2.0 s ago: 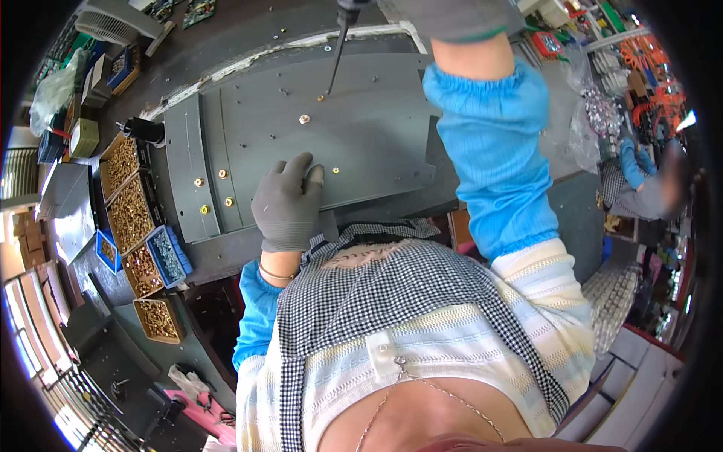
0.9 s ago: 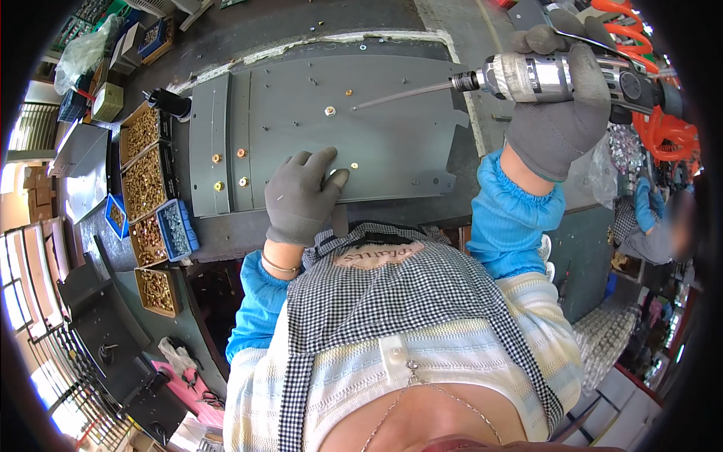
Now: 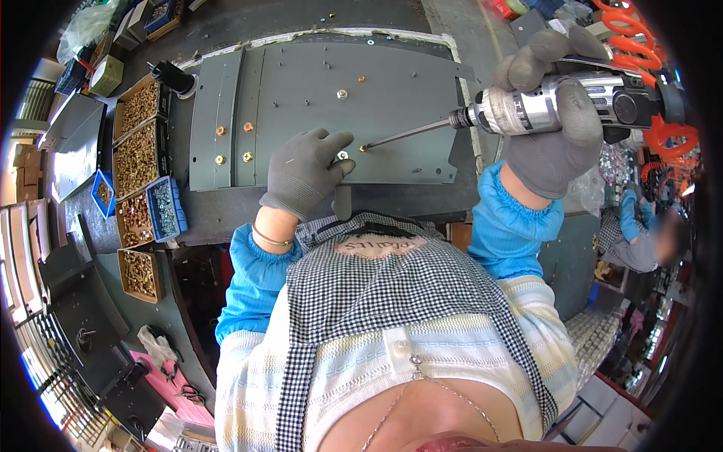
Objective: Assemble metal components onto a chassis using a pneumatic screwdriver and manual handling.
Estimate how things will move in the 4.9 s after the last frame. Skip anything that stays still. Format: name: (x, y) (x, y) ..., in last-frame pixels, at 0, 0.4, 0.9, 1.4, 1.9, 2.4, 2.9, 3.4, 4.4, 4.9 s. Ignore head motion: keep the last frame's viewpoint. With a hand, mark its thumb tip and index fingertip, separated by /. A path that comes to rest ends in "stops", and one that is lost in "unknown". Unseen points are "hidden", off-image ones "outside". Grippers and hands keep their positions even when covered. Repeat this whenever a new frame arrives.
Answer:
pneumatic screwdriver: (548, 107) (525, 102) (487, 90) (472, 23) (497, 39) (463, 53) (451, 93) stops
gray metal chassis assembly with handle and black spindle: (328, 115) (328, 115) (328, 115) (328, 115) (328, 115) (328, 115) (356, 105) (329, 118) (302, 51) (370, 87)
left hand: (346, 164)/(347, 139) (348, 167)/(349, 144) (348, 167)/(348, 143) (349, 168)/(348, 146) (341, 172)/(336, 146) (352, 152)/(340, 133) (408, 130)/(388, 102) (196, 181)/(204, 180) (270, 68)/(265, 63) (376, 26)/(359, 14)
right hand: (577, 102)/(573, 27) (521, 95)/outside (474, 60)/(431, 51) (501, 192)/(533, 37) (494, 55)/(511, 47) (473, 65)/(476, 57) (436, 135)/(414, 137) (433, 163)/(421, 162) (437, 70)/(391, 59) (468, 98)/(448, 81)

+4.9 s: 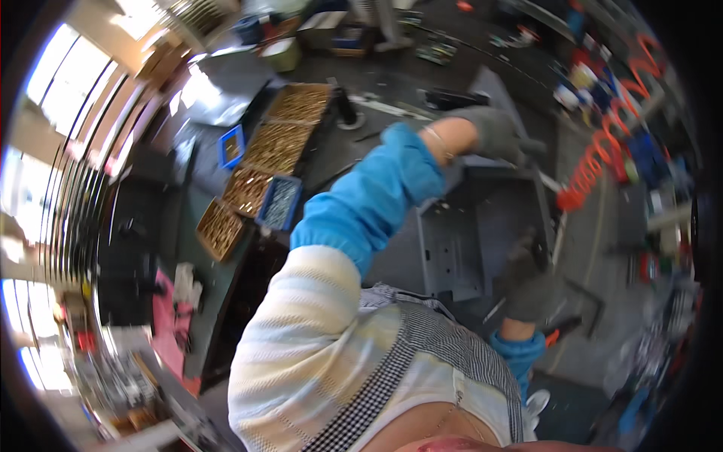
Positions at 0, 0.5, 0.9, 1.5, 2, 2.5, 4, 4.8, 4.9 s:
gray metal chassis assembly with handle and black spindle: (486, 209) (473, 172) (476, 176) (463, 212) (478, 291) outside outside outside outside
left hand: (511, 164)/(503, 145) (486, 120)/(477, 121) (448, 99)/(443, 87) (367, 141)/(381, 151) (336, 204)/(348, 211) (432, 390)/(433, 393) (394, 399)/(391, 401) (468, 431)/(466, 420) (468, 439)/(465, 427)
right hand: (551, 249)/(542, 231) (499, 172)/(477, 154) (476, 106)/(466, 101) (471, 143)/(458, 150) (493, 418)/(470, 413) outside outside outside outside

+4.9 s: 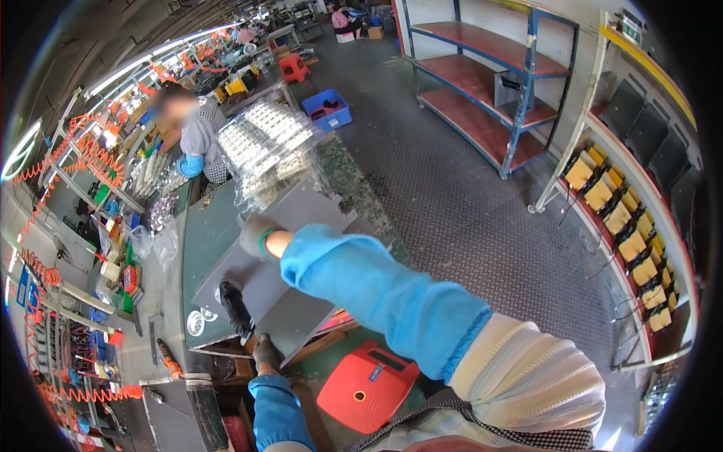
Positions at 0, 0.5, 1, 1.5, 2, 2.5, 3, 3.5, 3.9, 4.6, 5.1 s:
gray metal chassis assembly with handle and black spindle: (271, 277) (267, 286) (270, 289) (289, 259) (379, 139) (413, 92) (421, 80) (443, 84) (456, 88) (468, 70) (464, 78)
left hand: (256, 343)/(264, 346) (255, 345)/(264, 346) (253, 352)/(265, 352) (275, 328)/(285, 328) (335, 192)/(339, 195) (375, 134)/(378, 137) (402, 117)/(404, 121) (431, 116)/(433, 119) (449, 114)/(449, 119) (459, 69)/(458, 72) (458, 73)/(456, 72)
right hand: (243, 251)/(240, 242) (253, 271)/(248, 256) (236, 270)/(236, 262) (277, 198)/(280, 198) (406, 74)/(395, 81) (429, 58)/(422, 60) (435, 56)/(434, 56) (454, 61)/(453, 55) (469, 65)/(472, 66) (460, 96)/(462, 99) (463, 104)/(464, 107)

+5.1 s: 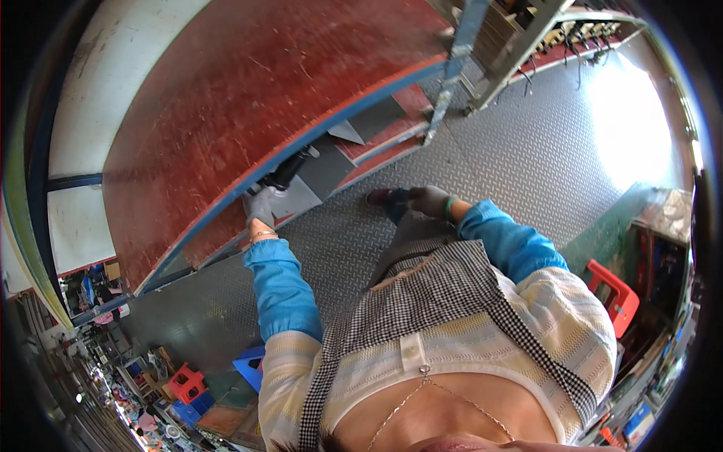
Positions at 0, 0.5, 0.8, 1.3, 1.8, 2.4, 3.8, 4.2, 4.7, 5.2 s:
gray metal chassis assembly with handle and black spindle: (299, 175) (273, 186) (293, 166) (293, 166) (293, 166) (293, 166) hidden hidden hidden hidden
left hand: (269, 185)/(253, 186) (263, 171)/(262, 171) (284, 220)/(285, 216) (413, 359)/(411, 357) (523, 289)/(521, 287) (562, 260)/(559, 261) (637, 192)/(634, 194) (647, 211)/(645, 211) (670, 259)/(670, 261) (679, 295)/(678, 297)
right hand: (409, 206)/(404, 199) (405, 186)/(401, 180) (418, 187)/(412, 185) (345, 259)/(345, 258) (410, 241)/(407, 238) (422, 297)/(421, 295) (617, 305)/(615, 302) (602, 294)/(597, 293) (623, 294)/(619, 293) (661, 330)/(659, 329)

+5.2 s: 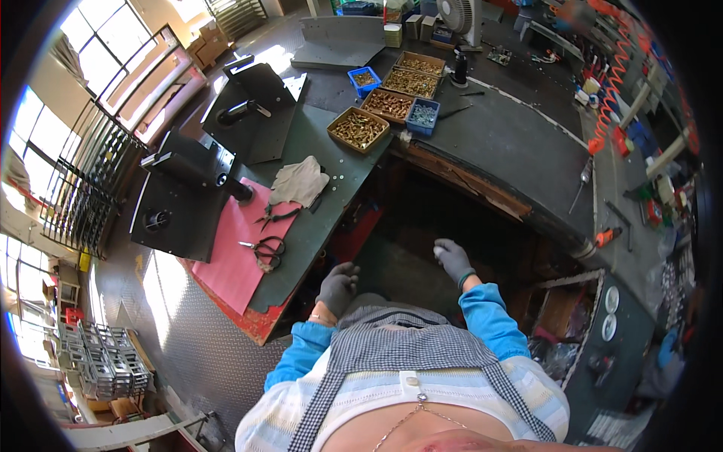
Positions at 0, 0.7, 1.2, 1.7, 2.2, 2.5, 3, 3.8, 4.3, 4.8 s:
bent gray sheet metal panel: (339, 43) (339, 43) (339, 43) (348, 51) (339, 39) (332, 21) outside (527, 76) (504, 24) (348, 47)
left hand: (349, 281)/(351, 264) (329, 92)/(329, 94) (332, 100)/(329, 99) (334, 98)/(331, 94) (332, 97)/(330, 94) (341, 74)/(338, 81) (348, 15)/(349, 15) (487, 28)/(477, 18) outside (313, 1)/(302, 6)
right hand: (436, 249)/(436, 244) (434, 75)/(428, 73) (371, 18)/(371, 16) (364, 24)/(364, 17) (341, 14)/(341, 10) outside outside (513, 130)/(525, 133) (530, 72)/(535, 66) (393, 51)/(386, 49)

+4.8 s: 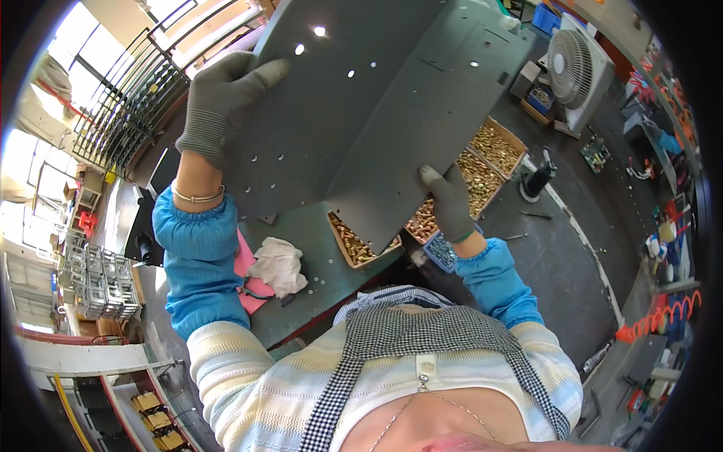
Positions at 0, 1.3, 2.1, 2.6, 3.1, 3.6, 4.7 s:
bent gray sheet metal panel: (373, 119) (321, 123) (285, 114) (274, 119) (268, 114) (307, 103) (352, 118)
bent gray sheet metal panel: (390, 68) (390, 68) (405, 67) (390, 69) (381, 53) (488, 59) (571, 324)
left hand: (280, 68)/(271, 67) (264, 111)/(260, 113) (239, 149)/(237, 151) (241, 161)/(236, 164) (252, 155)/(244, 155) (277, 99)/(270, 100) (387, 85)/(387, 68)
right hand: (431, 166)/(427, 149) (377, 125)/(376, 123) (438, 56)/(445, 48) (407, 47)/(415, 44) (377, 6)/outside (545, 6)/outside (616, 403)/(635, 390)

